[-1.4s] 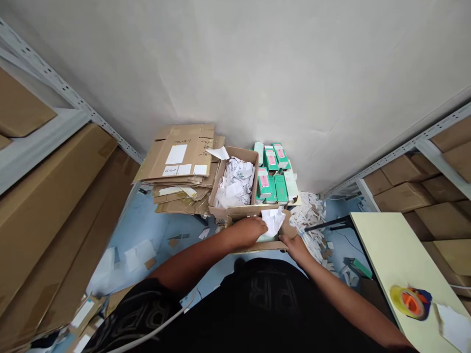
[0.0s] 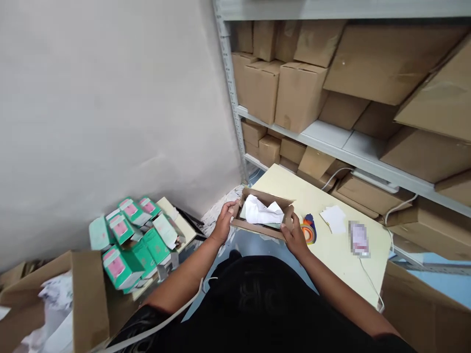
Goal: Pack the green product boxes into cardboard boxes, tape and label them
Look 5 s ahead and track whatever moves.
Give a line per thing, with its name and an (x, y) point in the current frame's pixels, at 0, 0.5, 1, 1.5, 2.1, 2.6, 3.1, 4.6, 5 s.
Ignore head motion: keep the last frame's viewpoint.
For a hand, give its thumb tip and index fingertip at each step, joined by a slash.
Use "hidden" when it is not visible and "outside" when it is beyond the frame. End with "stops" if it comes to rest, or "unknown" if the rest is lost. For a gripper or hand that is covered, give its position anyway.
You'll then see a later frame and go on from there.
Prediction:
small cardboard shipping box: (262, 215) (265, 191) (268, 187) (270, 190) (272, 191) (270, 188) (262, 187) (270, 190) (272, 191)
crumpled white packing paper: (262, 211) (264, 190) (269, 186) hidden hidden hidden hidden hidden hidden
blue and orange tape dispenser: (308, 228) (308, 228) (308, 228) (308, 228) (303, 229) (298, 202) (269, 184) (276, 186) (313, 212)
left hand: (233, 214)/(235, 205) (251, 190)/(252, 184) (260, 176)/(264, 177) (263, 182)/(264, 180) (266, 189)/(269, 187) (271, 181)/(270, 187) (267, 180)/(269, 183) (261, 196)/(266, 181) (262, 196)/(266, 181)
right hand: (281, 225)/(289, 212) (270, 211)/(282, 195) (277, 200)/(286, 198) (277, 200)/(286, 199) (306, 226)/(310, 227) (300, 205)/(306, 200) (272, 191)/(275, 186) (279, 195)/(280, 186) (317, 221)/(316, 212)

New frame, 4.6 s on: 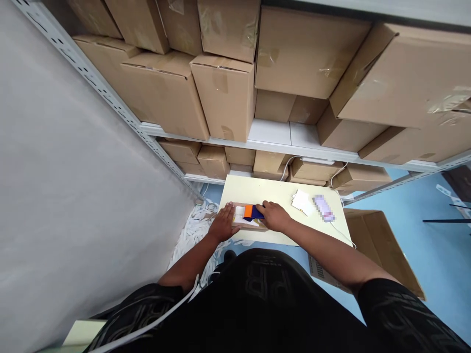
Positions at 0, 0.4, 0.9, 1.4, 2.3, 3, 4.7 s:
small cardboard shipping box: (247, 217) (249, 216) (249, 217) (249, 216) (251, 212) (252, 202) (252, 204)
blue and orange tape dispenser: (254, 213) (297, 217) (277, 220) (284, 228) (290, 220) (284, 221) (271, 224)
left hand: (240, 226)/(236, 206) (241, 226)/(236, 206) (241, 226)/(235, 205) (240, 226)/(235, 205) (233, 212)/(233, 212) (238, 219)/(240, 222) (249, 209)/(244, 195)
right hand: (260, 218)/(256, 207) (303, 222)/(297, 213) (285, 222)/(278, 215) (285, 227)/(279, 222) (267, 210)/(268, 210) (287, 222)/(291, 221) (276, 227)/(275, 222)

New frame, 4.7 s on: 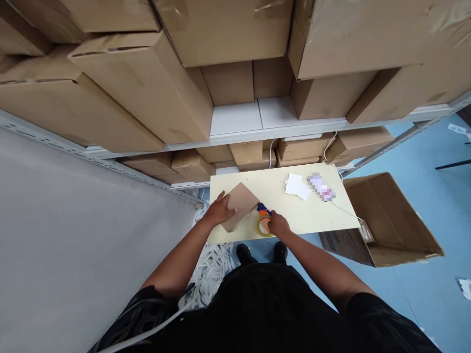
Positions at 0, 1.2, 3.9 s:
blue and orange tape dispenser: (264, 222) (271, 208) (287, 229)
left hand: (237, 211)/(230, 196) (245, 229)/(243, 207) (248, 209)/(246, 197)
right hand: (271, 222)/(270, 216) (279, 209)/(275, 202) (294, 231)/(289, 226)

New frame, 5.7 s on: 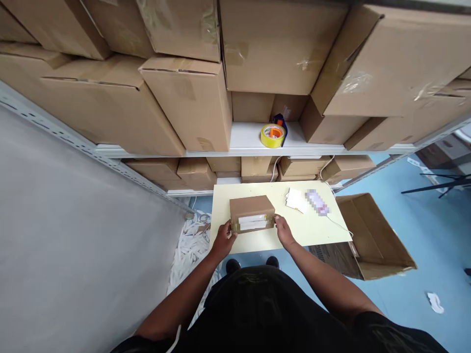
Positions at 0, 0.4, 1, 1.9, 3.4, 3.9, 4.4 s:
white shipping label: (297, 200) (297, 200) (303, 196) (313, 192) (297, 210) (314, 209) (328, 240)
left hand: (235, 231)/(232, 219) (237, 218)/(233, 209) (297, 209)/(299, 207) (309, 192)/(305, 198) (291, 231)/(288, 234) (285, 222)/(283, 226) (292, 230)/(289, 234)

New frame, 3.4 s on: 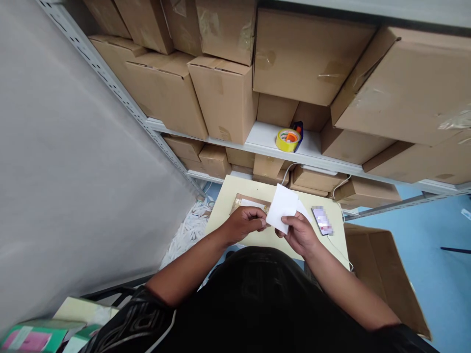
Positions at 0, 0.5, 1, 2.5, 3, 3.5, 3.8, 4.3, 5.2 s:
white shipping label: (282, 208) (300, 213) (302, 243) (284, 216) (253, 212) (245, 214) (245, 211) (245, 207) (250, 208)
white label backing paper: hidden hidden hidden hidden hidden (233, 217) (184, 226) hidden hidden
left hand: (268, 223)/(266, 226) (267, 215)/(266, 219) (272, 224)/(269, 229) (258, 216)/(258, 220) (249, 218)/(251, 222) (222, 226)/(223, 229) (177, 229)/(179, 234) (172, 234)/(171, 233) (226, 203)/(228, 207)
right hand: (281, 218)/(280, 214) (285, 220)/(285, 217) (288, 227)/(283, 222) (298, 203)/(295, 201) (279, 212)/(279, 211) (261, 208)/(260, 213) (260, 205)/(261, 209) (262, 212)/(263, 210) (267, 209)/(266, 207)

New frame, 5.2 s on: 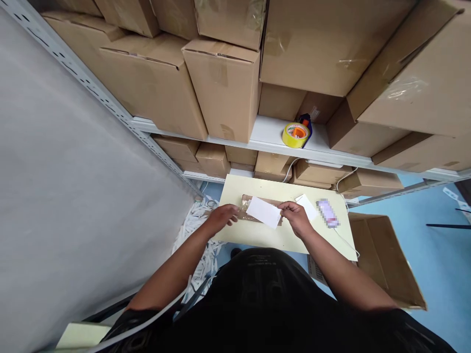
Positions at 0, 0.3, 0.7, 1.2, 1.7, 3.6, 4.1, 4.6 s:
small cardboard shipping box: (261, 211) (261, 211) (261, 211) (258, 208) (261, 210) (324, 217) (426, 255) (451, 276)
white shipping label: (263, 212) (266, 209) (264, 211) (258, 207) (261, 209) (325, 216) (429, 254) (454, 274)
left hand: (236, 209)/(237, 211) (253, 204)/(251, 206) (253, 204)/(249, 212) (250, 203)/(246, 197) (247, 211)/(244, 204) (309, 215)/(303, 203) (419, 243)/(405, 231) (451, 253)/(435, 240)
right hand: (281, 212)/(279, 209) (278, 207)/(277, 205) (278, 205)/(275, 205) (273, 207)/(271, 201) (277, 217)/(277, 212) (351, 235)/(341, 226) (459, 285)/(432, 271) outside

